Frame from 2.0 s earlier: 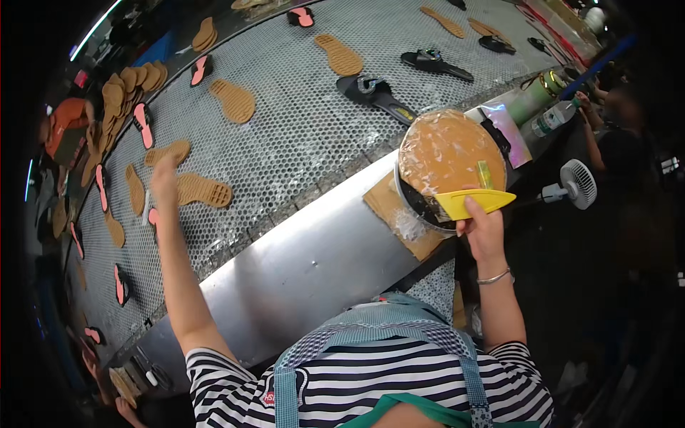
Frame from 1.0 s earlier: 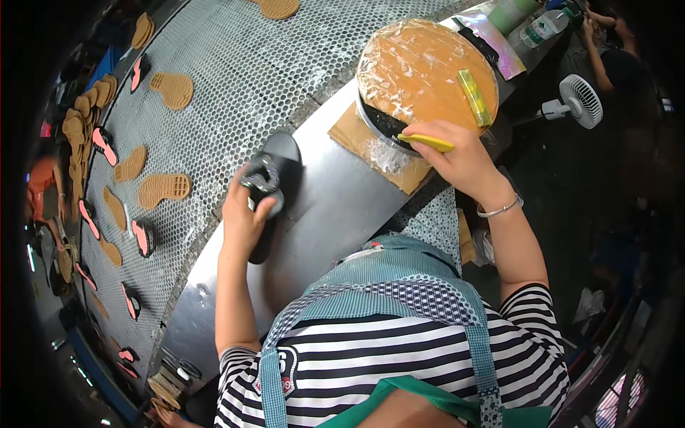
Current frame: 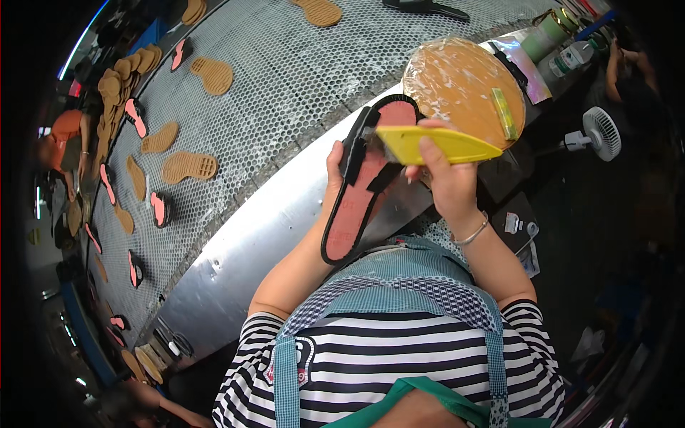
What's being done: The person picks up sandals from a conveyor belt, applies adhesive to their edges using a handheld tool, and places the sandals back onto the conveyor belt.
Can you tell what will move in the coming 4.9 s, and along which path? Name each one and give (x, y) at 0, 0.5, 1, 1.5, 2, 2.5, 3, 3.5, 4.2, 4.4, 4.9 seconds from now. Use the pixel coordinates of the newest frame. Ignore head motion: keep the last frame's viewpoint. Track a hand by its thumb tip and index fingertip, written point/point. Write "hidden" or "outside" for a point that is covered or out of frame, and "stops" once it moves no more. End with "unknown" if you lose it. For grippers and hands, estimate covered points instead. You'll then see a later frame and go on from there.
yellow glue brush: (437, 146) (412, 193) (436, 147) (424, 220) (489, 95) (488, 118) (493, 126) (504, 143) (479, 129) (485, 132) (487, 174)
black sandal with pink underside: (366, 177) (367, 164) (377, 154) (374, 126) (414, 133) (416, 141) (341, 105) (396, 114) (444, 112) (443, 100) (437, 84)
left hand: (331, 139)/(384, 134) (330, 128)/(384, 125) (344, 113)/(394, 111) (342, 93)/(379, 98) (369, 138)/(382, 130) (375, 133)/(386, 132) (298, 128)/(314, 122) (344, 108)/(364, 111) (400, 94)/(415, 111) (402, 77)/(417, 96) (392, 63)/(405, 82)
right hand: (425, 140)/(420, 124) (395, 195)/(389, 180) (421, 146)/(414, 129) (416, 219)/(397, 215) (486, 87)/(478, 76) (478, 113)/(469, 102) (489, 122)/(483, 113) (498, 137)/(493, 129) (468, 125)/(461, 113) (471, 134)/(463, 122) (479, 172)/(465, 166)

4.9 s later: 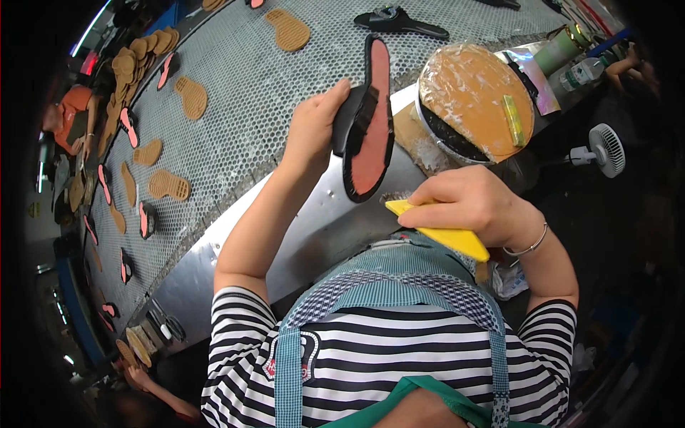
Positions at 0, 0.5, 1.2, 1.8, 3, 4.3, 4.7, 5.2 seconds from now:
yellow glue brush: (439, 229) (434, 173) (500, 85) (487, 138) (469, 135) (517, 115) (515, 123) (509, 117)
black sandal with pink underside: (367, 120) (376, 123) (405, 132) (416, 138) (360, 83) (211, 128) (230, 111) (230, 111)
black sandal with pink underside: (400, 24) (400, 24) (400, 24) (400, 24) (400, 24) (400, 24) (400, 24) (389, 91)
left hand: (341, 81)/(359, 103) (348, 87)/(365, 107) (386, 134)/(383, 156) (401, 126)/(406, 140) (344, 74)/(364, 56) (192, 134)/(197, 137) (368, 53)/(378, 36) (349, 105)/(327, 93)
right hand: (431, 225)/(410, 219) (412, 169)/(406, 153) (496, 75)/(489, 63) (472, 136)/(467, 122) (451, 129)/(453, 114) (502, 112)/(499, 100) (505, 118)/(501, 107) (504, 118)/(501, 106)

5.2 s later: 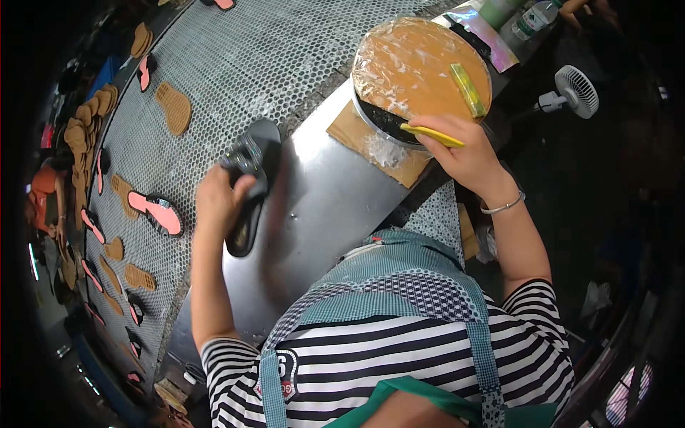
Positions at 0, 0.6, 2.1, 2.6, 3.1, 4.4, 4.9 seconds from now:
yellow glue brush: (432, 135) (453, 155) (411, 124) (415, 202) (461, 60) (475, 89) (493, 107)
black sandal with pink underside: (253, 184) (275, 182) (359, 128) (349, 97) (389, 107) (320, 73) (353, 99)
left hand: (251, 175)/(229, 166) (241, 162)/(276, 142) (316, 94)/(361, 86) (306, 74)/(347, 75) (348, 128)/(348, 100) (286, 114)/(306, 110) (301, 104)/(321, 100)
right hand: (425, 138)/(417, 123) (439, 148)/(436, 135) (394, 129)/(384, 113) (408, 198)/(390, 193) (460, 55)/(449, 44) (471, 88)/(464, 77) (482, 101)/(475, 94)

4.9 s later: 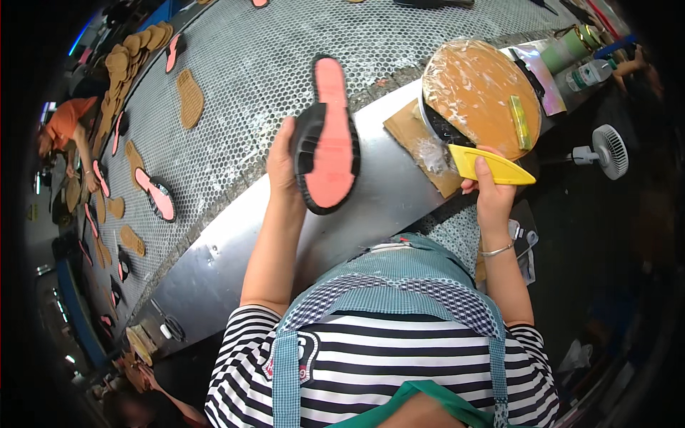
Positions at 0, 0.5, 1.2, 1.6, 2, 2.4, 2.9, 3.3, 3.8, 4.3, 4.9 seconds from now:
yellow glue brush: (490, 167) (463, 136) (447, 190) (485, 152) (507, 83) (489, 143) (500, 101) (515, 112) (521, 120) (530, 126) (541, 133)
black sandal with pink underside: (327, 136) (387, 152) (385, 112) (377, 112) (413, 139) (414, 134) (404, 124) (238, 108) (226, 123) stops
black sandal with pink underside: (433, 3) (433, 3) (433, 3) (433, 3) (433, 3) (433, 3) (433, 3) (433, 3) (433, 3) (419, 5) (382, 141)
left hand: (287, 121)/(309, 119) (349, 126)/(383, 135) (356, 77)/(374, 93) (345, 96)/(359, 107) (391, 138)/(385, 159) (399, 131)/(390, 150) (378, 118)/(374, 131) (214, 124)/(215, 128) (352, 41)/(352, 26) (400, 18)/(398, 16) (340, 152)/(344, 142)
right hand: (480, 158)/(476, 147) (452, 131)/(444, 117) (427, 193)/(414, 182) (468, 152)/(462, 139) (500, 78)/(493, 64) (476, 138)/(470, 125) (495, 96)/(487, 93) (504, 104)/(494, 96) (509, 118)/(509, 105) (518, 122)/(518, 112) (531, 131)/(532, 120)

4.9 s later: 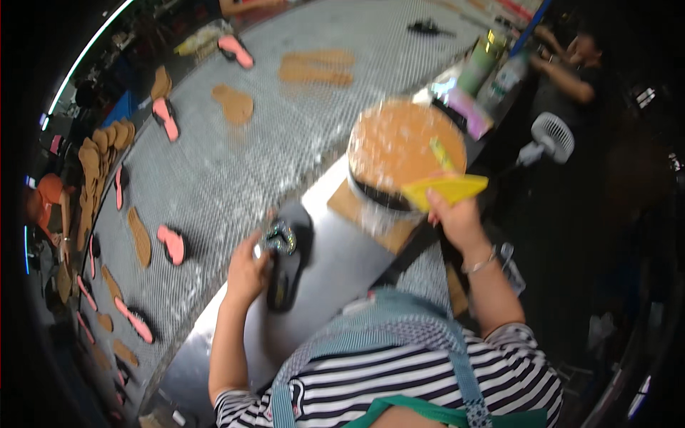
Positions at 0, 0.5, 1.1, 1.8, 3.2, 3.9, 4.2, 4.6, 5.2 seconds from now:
yellow glue brush: (443, 190) (412, 202) (412, 218) (388, 228) (430, 185) (415, 179) (408, 187) (411, 223) (433, 156)
black sandal with pink underside: (287, 255) (291, 243) (319, 246) (345, 235) (366, 208) (372, 185) (364, 171) (351, 148) (290, 151)
left hand: (265, 263)/(267, 253) (308, 254)/(272, 227) (280, 219)/(323, 208) (312, 209)/(350, 202) (343, 209)/(351, 197) (338, 160)/(368, 161) (334, 141)/(365, 147) (324, 119)/(348, 125) (263, 170)/(272, 169)
right hand: (431, 193)/(432, 180) (407, 203)/(403, 191) (401, 217)/(400, 205) (373, 231)/(369, 218) (417, 184)/(414, 170) (403, 180)/(400, 167) (394, 189)/(390, 177) (406, 218)/(391, 215) (430, 157)/(426, 147)

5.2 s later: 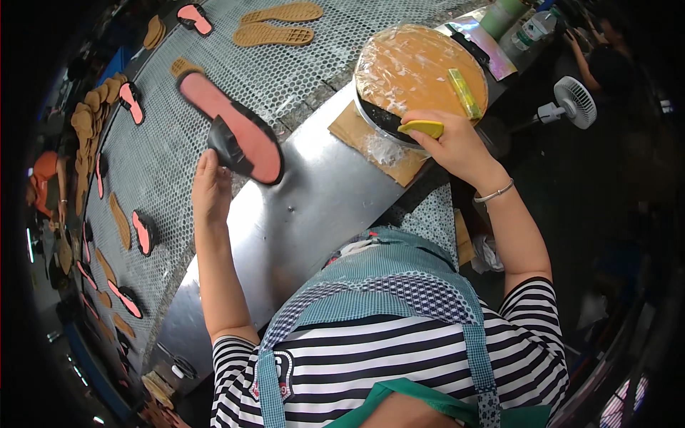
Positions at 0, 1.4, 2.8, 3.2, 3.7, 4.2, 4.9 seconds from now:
yellow glue brush: (422, 128) (388, 178) (430, 122) (436, 89) (440, 67) (407, 137) (410, 122)
black sandal with pink underside: (232, 128) (336, 127) (356, 136) (367, 134) (374, 127) (355, 102) (339, 88)
left hand: (212, 150)/(223, 146) (301, 100)/(321, 109) (334, 126)/(347, 138) (350, 129)/(355, 146) (354, 125)/(353, 145) (322, 80)/(340, 90) (314, 68)/(330, 81)
right hand: (417, 130)/(413, 115) (368, 185)/(358, 174) (414, 128)/(409, 113) (420, 89)/(414, 75) (433, 62)/(428, 54) (394, 137)/(388, 125) (398, 122)/(392, 113)

